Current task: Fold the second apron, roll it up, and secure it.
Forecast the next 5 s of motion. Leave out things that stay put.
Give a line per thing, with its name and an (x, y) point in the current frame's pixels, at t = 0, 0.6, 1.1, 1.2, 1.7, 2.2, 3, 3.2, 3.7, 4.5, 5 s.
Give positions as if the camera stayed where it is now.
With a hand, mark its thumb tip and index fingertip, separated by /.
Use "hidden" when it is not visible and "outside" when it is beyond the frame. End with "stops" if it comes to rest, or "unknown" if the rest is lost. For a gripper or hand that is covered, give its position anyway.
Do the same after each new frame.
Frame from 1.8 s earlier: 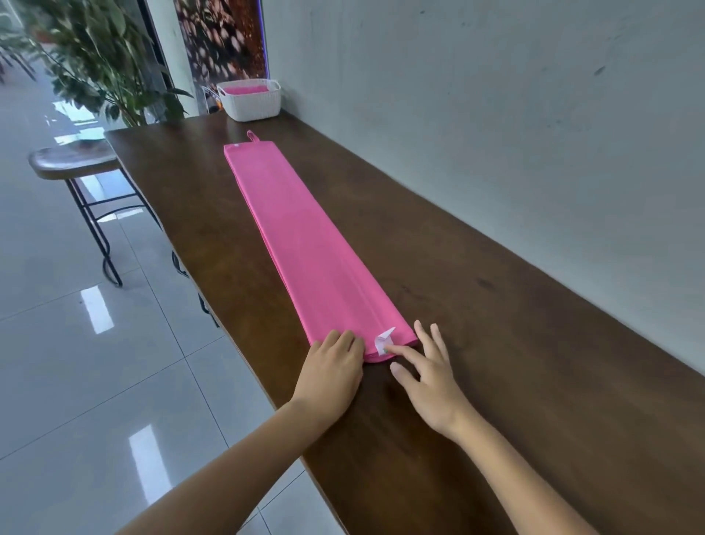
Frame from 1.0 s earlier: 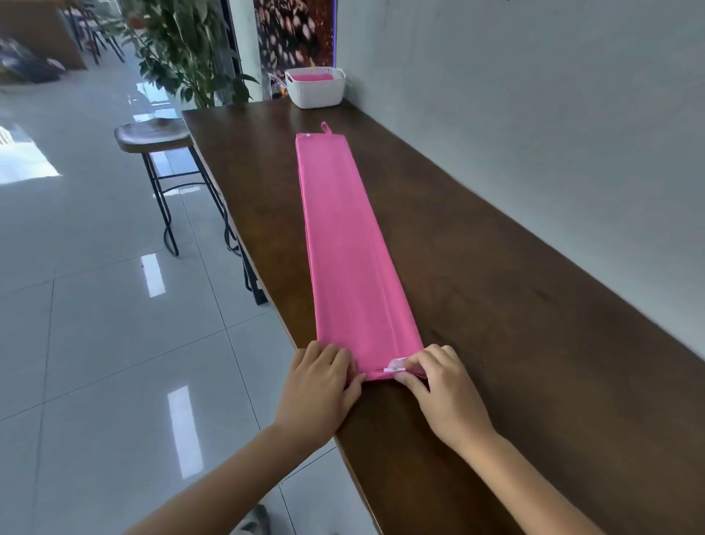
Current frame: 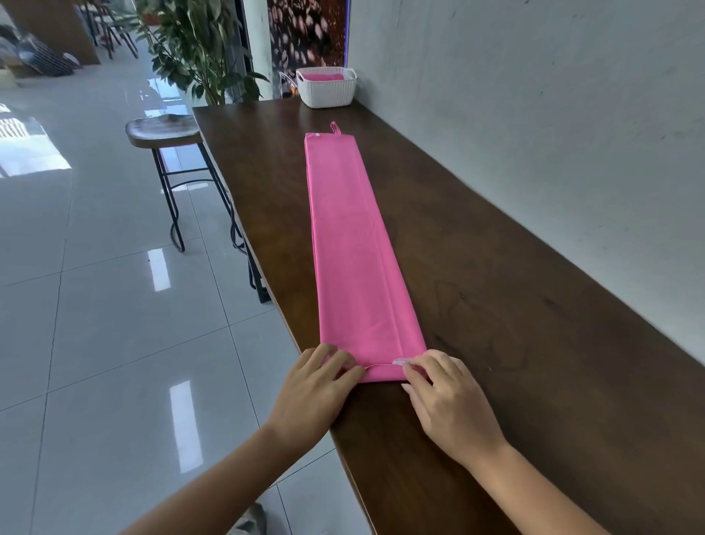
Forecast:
pink cloth apron: (354, 252) (352, 247) (351, 246) (352, 246) (350, 241) (346, 246) (344, 241) (342, 249) (342, 252) (339, 242) (332, 230)
left hand: (351, 379)/(361, 367) (361, 360)/(346, 363) (356, 347)/(352, 349) (358, 357)/(355, 355) (355, 335)/(351, 340) (349, 343)/(345, 344) (337, 325)/(337, 330) (335, 332)/(331, 336) (342, 349)/(331, 338) (330, 313)/(328, 315) (333, 310)/(333, 304)
right hand: (409, 385)/(404, 369) (405, 357)/(412, 358) (403, 347)/(405, 346) (402, 355)/(403, 350) (396, 336)/(400, 334) (387, 335)/(399, 336) (384, 339)/(389, 324) (383, 341)/(390, 337) (380, 324)/(393, 328) (384, 321)/(390, 313) (382, 290)/(394, 295)

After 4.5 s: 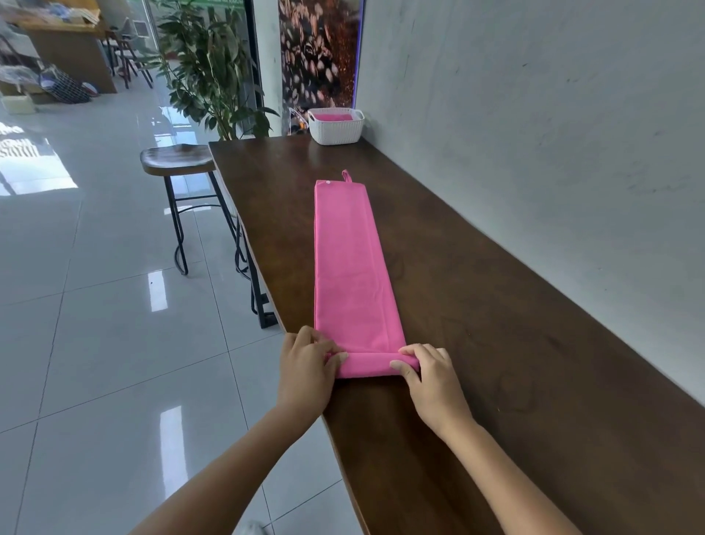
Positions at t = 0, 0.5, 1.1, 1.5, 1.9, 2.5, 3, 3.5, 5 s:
pink cloth apron: (352, 280) (346, 267) (340, 259) (337, 251) (335, 247) (337, 244) (336, 237) (331, 250) (329, 244)
left hand: (342, 350)/(340, 351) (346, 347)/(345, 339) (345, 320)/(343, 318) (340, 324)/(342, 315) (340, 299)/(341, 301) (334, 293)/(335, 289) (332, 286)/(334, 274) (317, 290)/(310, 301) (313, 278)/(318, 273)
right hand: (394, 359)/(400, 350) (392, 327)/(403, 332) (386, 331)/(397, 316) (387, 308)/(394, 308) (383, 290)/(398, 300) (376, 311)/(387, 288) (376, 279)/(382, 273) (355, 302)/(365, 290) (355, 286)/(370, 265)

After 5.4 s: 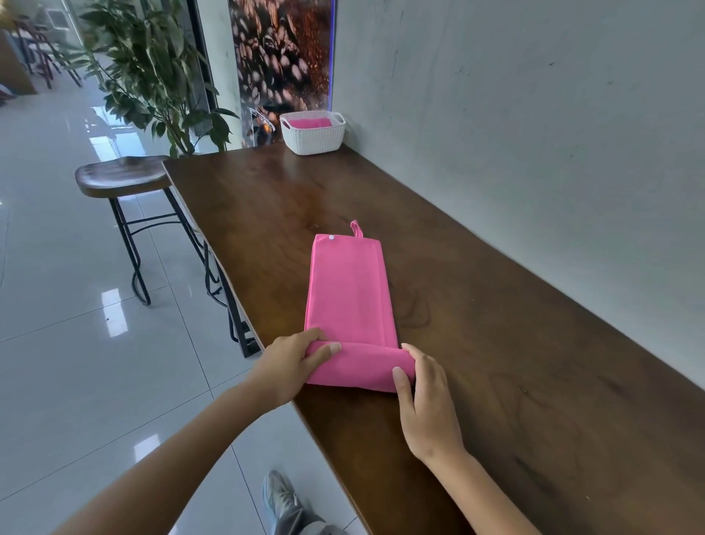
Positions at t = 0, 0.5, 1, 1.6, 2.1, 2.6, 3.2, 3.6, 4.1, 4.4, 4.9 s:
pink cloth apron: (352, 315) (350, 306) (351, 302) (343, 323) (343, 314) (345, 306) (340, 337) (339, 343) (342, 331) (346, 324) (351, 340)
left hand: (338, 343)/(332, 350) (340, 365)/(329, 330) (340, 354)/(332, 321) (330, 348)/(324, 340) (332, 362)/(326, 321) (331, 347)/(325, 299) (329, 367)/(322, 349) (325, 344)/(320, 331) (339, 372)/(332, 322) (340, 365)/(333, 309) (327, 359)/(336, 316)
right hand: (399, 369)/(403, 343) (389, 325)/(399, 308) (379, 334)/(388, 309) (381, 365)/(381, 334) (381, 318)/(381, 311) (372, 311)/(376, 299) (374, 366)/(376, 333) (377, 345)/(374, 328) (374, 305)/(373, 307) (373, 313)/(377, 295) (363, 360)/(382, 312)

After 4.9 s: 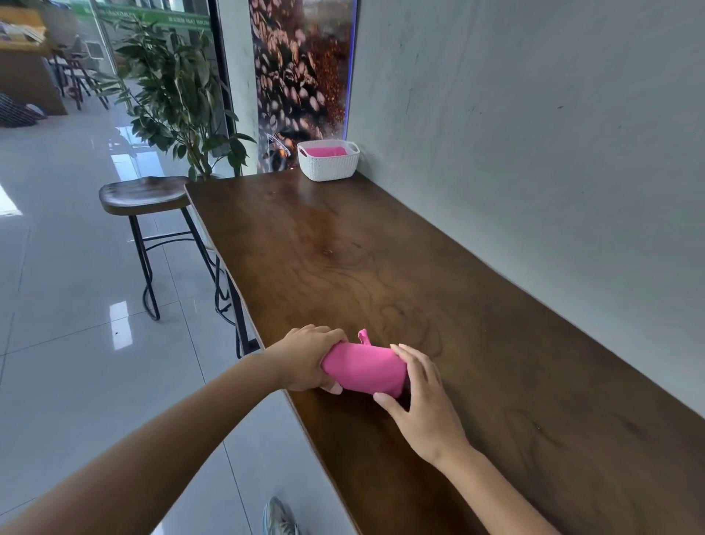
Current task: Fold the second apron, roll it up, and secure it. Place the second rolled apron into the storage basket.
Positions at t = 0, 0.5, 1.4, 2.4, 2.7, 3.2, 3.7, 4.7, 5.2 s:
pink cloth apron: (363, 368) (364, 368) (345, 357) (285, 373) (272, 388) (282, 401) (266, 403) (225, 318) (227, 250)
left hand: (339, 387)/(349, 344) (348, 373)/(357, 330) (354, 364)/(340, 311) (291, 327)/(282, 310) (283, 337)/(271, 322) (292, 342)/(270, 328) (293, 394)/(259, 324) (207, 368)/(209, 288) (209, 267)/(227, 228)
right hand: (375, 390)/(395, 342) (380, 375)/(392, 336) (408, 307)/(380, 305) (319, 386)/(312, 378) (329, 369)/(311, 374) (344, 355)/(330, 322) (283, 370)/(306, 317) (251, 281)/(248, 259) (230, 244)/(235, 232)

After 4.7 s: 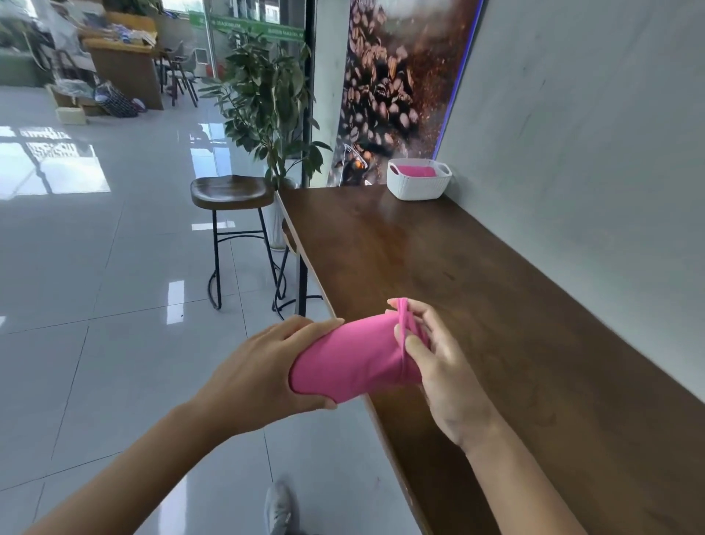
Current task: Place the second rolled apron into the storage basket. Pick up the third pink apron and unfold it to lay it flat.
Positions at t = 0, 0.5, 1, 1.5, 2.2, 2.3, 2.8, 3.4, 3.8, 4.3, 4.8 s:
pink cloth apron: (358, 356) (341, 273) (345, 221) (370, 190) (419, 149) (421, 151) (424, 163) (421, 165) (421, 165) (421, 165) hidden
left hand: (338, 409)/(343, 320) (323, 289)/(342, 250) (337, 228)/(339, 206) (370, 193)/(360, 178) (416, 153)/(407, 144) (419, 154)/(410, 144) (422, 167)/(416, 158) (414, 169)/(415, 164) (403, 218)/(408, 217) (387, 278)/(398, 279) (397, 367)/(412, 365)
right hand: (394, 323)/(390, 297) (352, 270)/(351, 255) (389, 225)/(390, 224) (406, 246)/(423, 244) (408, 243)/(424, 240) (408, 243)/(423, 239) (409, 241)/(424, 238) (411, 242)/(430, 248) (411, 266)/(431, 272) (393, 325)/(415, 341) (382, 475)/(413, 504)

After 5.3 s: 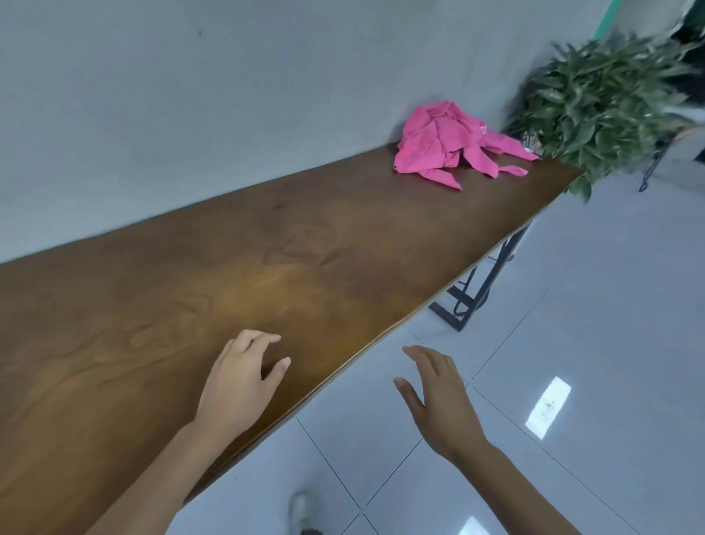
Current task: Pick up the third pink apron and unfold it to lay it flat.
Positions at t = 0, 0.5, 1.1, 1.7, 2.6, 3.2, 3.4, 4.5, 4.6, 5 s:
pink cloth apron: (441, 141) (441, 141) (441, 141) (441, 141) (432, 147) (438, 149) (442, 159) (431, 200) stops
left hand: (283, 360)/(276, 340) (341, 277)/(334, 263) (384, 220)/(367, 208) (386, 218)/(368, 207) (387, 217)/(370, 206) (384, 216)/(366, 207) (383, 217)/(367, 208) (476, 176)/(476, 157) (465, 172)/(467, 155) (449, 134)/(445, 137)
right hand: (398, 376)/(403, 348) (446, 290)/(451, 284) (469, 241)/(475, 235) (457, 154)/(461, 146) (452, 135)/(451, 140) (458, 144)/(451, 140) (443, 183)/(438, 182) (528, 201)/(524, 201) (519, 200)/(520, 200) (518, 188)/(514, 193)

